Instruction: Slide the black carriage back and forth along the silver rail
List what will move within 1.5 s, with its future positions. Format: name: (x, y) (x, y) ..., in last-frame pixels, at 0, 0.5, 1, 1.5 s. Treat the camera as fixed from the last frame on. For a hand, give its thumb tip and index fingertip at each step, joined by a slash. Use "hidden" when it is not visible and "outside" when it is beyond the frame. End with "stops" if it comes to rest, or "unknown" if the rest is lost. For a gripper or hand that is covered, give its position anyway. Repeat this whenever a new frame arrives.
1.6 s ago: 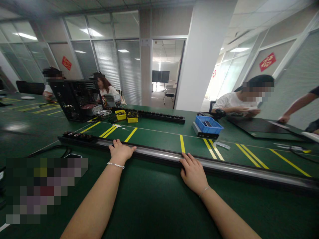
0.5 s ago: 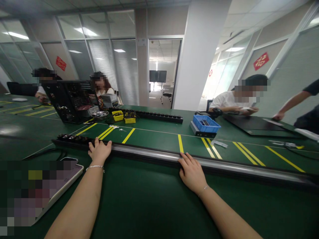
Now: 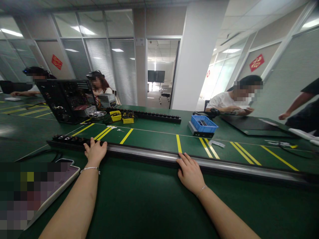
left hand: (105, 141)/(100, 141) (102, 140)/(97, 140) (111, 139)/(107, 136) (174, 164)/(172, 154)

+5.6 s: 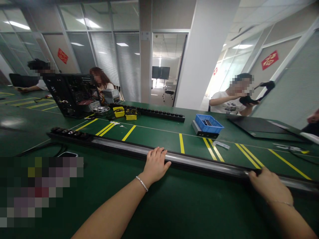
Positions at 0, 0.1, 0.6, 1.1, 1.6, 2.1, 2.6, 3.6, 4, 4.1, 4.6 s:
small black carriage: (256, 174) (252, 173) (221, 166) (208, 164) (200, 162) (194, 161) (188, 160) (179, 158) (174, 157) stops
left hand: (170, 162)/(167, 151) (170, 161)/(167, 151) (170, 161)/(167, 151) (170, 162)/(167, 151) (170, 161)/(168, 151) (170, 162)/(168, 151) (170, 162)/(168, 150) (170, 161)/(168, 149) (170, 162)/(169, 149) (170, 163)/(171, 150) (172, 168)/(176, 155)
right hand: (252, 168)/(257, 172) (249, 167)/(251, 171) (219, 163)/(222, 161) (209, 164)/(213, 161) (203, 165)/(205, 156) (196, 167)/(197, 157) (190, 170)/(191, 155) (184, 172)/(182, 155) (182, 174)/(178, 157) (181, 174)/(176, 159) (184, 172)/(176, 160)

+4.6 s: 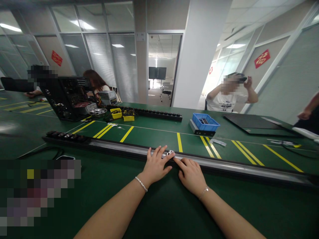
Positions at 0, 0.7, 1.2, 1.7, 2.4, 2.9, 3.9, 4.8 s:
small black carriage: (170, 155) (170, 155) (162, 153) (150, 150) (131, 146) (120, 144) (106, 143) (97, 142)
left hand: (171, 167)/(174, 154) (174, 167)/(177, 158) (172, 162)/(169, 156) (158, 153)/(159, 152) (134, 147)/(139, 145) (124, 145)/(129, 142) (117, 139)/(113, 141) (106, 138)/(106, 140)

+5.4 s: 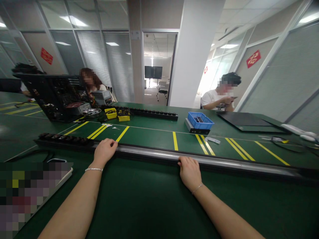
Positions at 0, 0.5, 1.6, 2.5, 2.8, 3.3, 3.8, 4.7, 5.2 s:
long silver rail with black edges: (156, 155) (162, 155) (170, 157) stops
small black carriage: (90, 143) (90, 143) (90, 143) (108, 146) (110, 146) (114, 147) (121, 147) (140, 152) (146, 153)
left hand: (117, 142)/(115, 147) (129, 155)/(124, 155) (130, 145)/(129, 141) (121, 147)/(118, 142) (118, 147)/(119, 143) (120, 146)/(121, 143) (125, 147)/(125, 143) (136, 152)/(138, 149) (139, 154)/(144, 150)
right hand: (180, 162)/(179, 162) (192, 158)/(191, 159) (179, 161)/(182, 164) (181, 163)/(184, 165) (180, 163)/(184, 165) (180, 163)/(184, 165) (181, 163)/(184, 165) (180, 164)/(183, 164) (180, 164)/(179, 161)

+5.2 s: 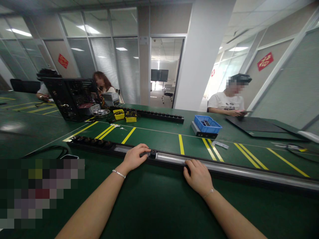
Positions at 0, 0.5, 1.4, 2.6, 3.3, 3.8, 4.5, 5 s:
small black carriage: (153, 154) (156, 155) (169, 157) (184, 160) (192, 162) (207, 164) (234, 167) (257, 172)
left hand: (146, 155)/(150, 151) (151, 159)/(152, 156) (158, 167)/(165, 157) stops
right hand: (186, 167)/(185, 164) (186, 167)/(184, 163) (177, 172)/(168, 158) (174, 168)/(177, 161) (180, 164)/(182, 165) (195, 159)/(202, 164) (226, 160)/(230, 165) (252, 163)/(258, 169)

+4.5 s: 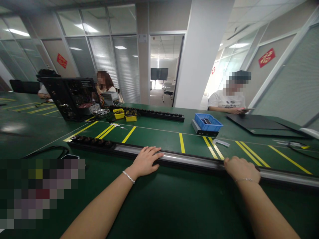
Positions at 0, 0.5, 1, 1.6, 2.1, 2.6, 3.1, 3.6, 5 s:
small black carriage: (111, 145) (111, 145) (111, 145) (111, 145) (112, 145) (113, 144) (115, 145) (120, 145) (135, 149)
small black carriage: (235, 165) (259, 170) (267, 173) hidden hidden hidden hidden hidden hidden
left hand: (158, 166)/(164, 155) (159, 165)/(164, 154) (162, 162)/(163, 152) (137, 144)/(137, 138) (122, 144)/(121, 142) (121, 144)/(120, 140) (123, 143)/(121, 140) (128, 142)/(126, 140) (131, 147)/(133, 146)
right hand: (228, 158)/(231, 163) (254, 161)/(260, 166) (242, 156)/(246, 154) (179, 166)/(175, 158) stops

